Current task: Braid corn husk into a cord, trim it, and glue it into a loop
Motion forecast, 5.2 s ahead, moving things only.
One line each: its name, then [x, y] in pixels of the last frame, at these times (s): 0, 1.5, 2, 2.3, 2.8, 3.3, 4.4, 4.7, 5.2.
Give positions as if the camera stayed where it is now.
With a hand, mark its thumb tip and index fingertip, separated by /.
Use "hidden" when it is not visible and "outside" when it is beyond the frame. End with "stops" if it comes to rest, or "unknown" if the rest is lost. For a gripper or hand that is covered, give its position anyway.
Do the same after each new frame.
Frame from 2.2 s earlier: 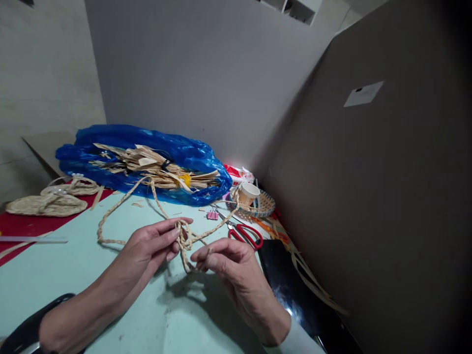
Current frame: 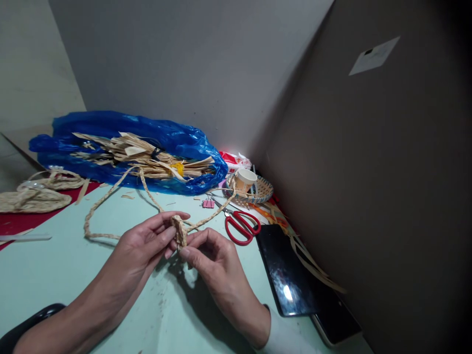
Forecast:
braided corn husk cord: [161, 209] [168, 215] [162, 210] [161, 209] [164, 213] [169, 215] stops
left hand: [187, 226]/[185, 218] [196, 238]/[191, 232] [192, 233]/[183, 235] [193, 233]/[190, 228] [200, 242]/[195, 254] [199, 250]/[198, 263] [188, 234]/[189, 236] [191, 235]/[192, 236] [191, 231]/[188, 234]
right hand: [179, 251]/[189, 253] [191, 248]/[184, 248] [188, 249]/[193, 245] [187, 248]/[193, 243] [195, 239]/[196, 240] [193, 241]/[183, 248] [190, 250]/[183, 262] [192, 252]/[185, 269] [187, 251]/[171, 272]

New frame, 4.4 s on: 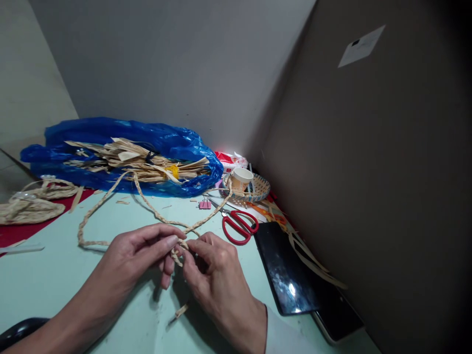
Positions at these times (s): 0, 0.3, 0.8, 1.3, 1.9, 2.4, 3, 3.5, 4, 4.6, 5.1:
left hand: [181, 236]/[183, 239] [184, 237]/[186, 238] [184, 233]/[181, 236] [180, 234]/[177, 231] [187, 235]/[180, 237] [183, 240]/[185, 236] [183, 239]/[177, 239] [186, 236]/[178, 247] [181, 235]/[185, 234] [175, 230]/[180, 238] [185, 249]/[185, 249]
right hand: [184, 253]/[178, 265] [187, 255]/[180, 272] [181, 254]/[164, 277] [180, 255]/[168, 277] [182, 256]/[166, 277] [183, 254]/[182, 279] [172, 266]/[174, 285] [163, 269]/[157, 281] [165, 265]/[158, 278] [166, 270]/[156, 290] [173, 264]/[159, 286]

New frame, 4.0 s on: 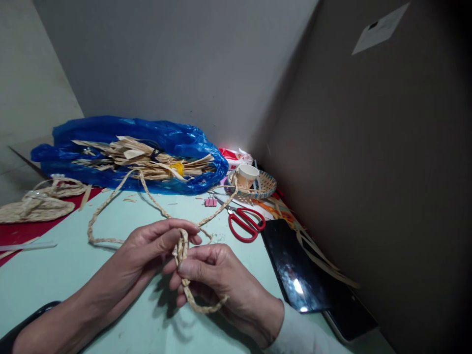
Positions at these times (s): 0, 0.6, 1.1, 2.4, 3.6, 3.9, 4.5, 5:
braided corn husk cord: [166, 214] [165, 214] [166, 214] [157, 208] [161, 213] [163, 213] [156, 214] [163, 211]
left hand: [190, 233]/[193, 232] [184, 228]/[189, 236] [194, 247]/[194, 247] [183, 224]/[182, 217] [182, 228]/[178, 224] [180, 228]/[177, 228] [195, 235]/[199, 242] [192, 237]/[195, 255]
right hand: [176, 263]/[168, 276] [177, 268]/[166, 287] [184, 262]/[169, 283] [190, 241]/[167, 272] [209, 222]/[203, 229] [207, 224]/[202, 228] [194, 244]/[193, 249] [209, 222]/[205, 232]

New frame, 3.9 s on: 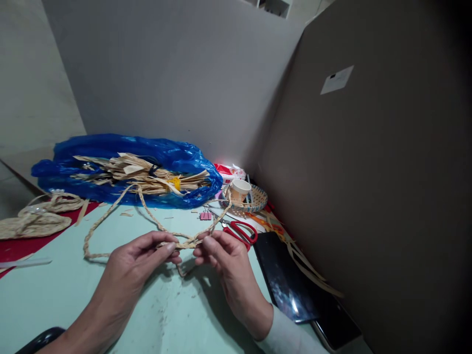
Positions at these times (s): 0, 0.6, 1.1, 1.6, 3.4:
braided corn husk cord: [161, 227] [153, 228] [160, 225] [165, 210] [143, 158]
left hand: [176, 242]/[173, 241] [190, 248]/[193, 255] [187, 250]/[189, 269] [197, 219]/[205, 235] [150, 142]/[148, 142]
right hand: [201, 237]/[197, 241] [189, 256]/[187, 261] [203, 235]/[199, 245] [224, 212]/[214, 219] [155, 139]/[135, 142]

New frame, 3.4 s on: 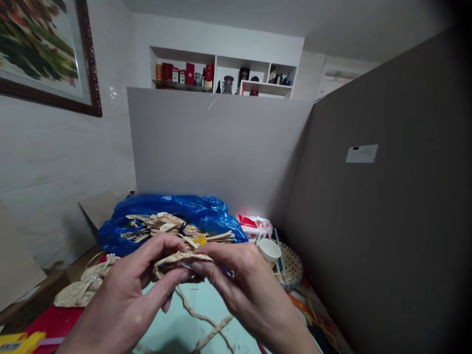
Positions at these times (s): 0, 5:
braided corn husk cord: [184, 285] [199, 305]
yellow hot glue gun: [18, 343] [280, 328]
left hand: [190, 263]/[188, 257] [206, 329]/[199, 302]
right hand: [195, 265]/[179, 266] [259, 347]/[253, 335]

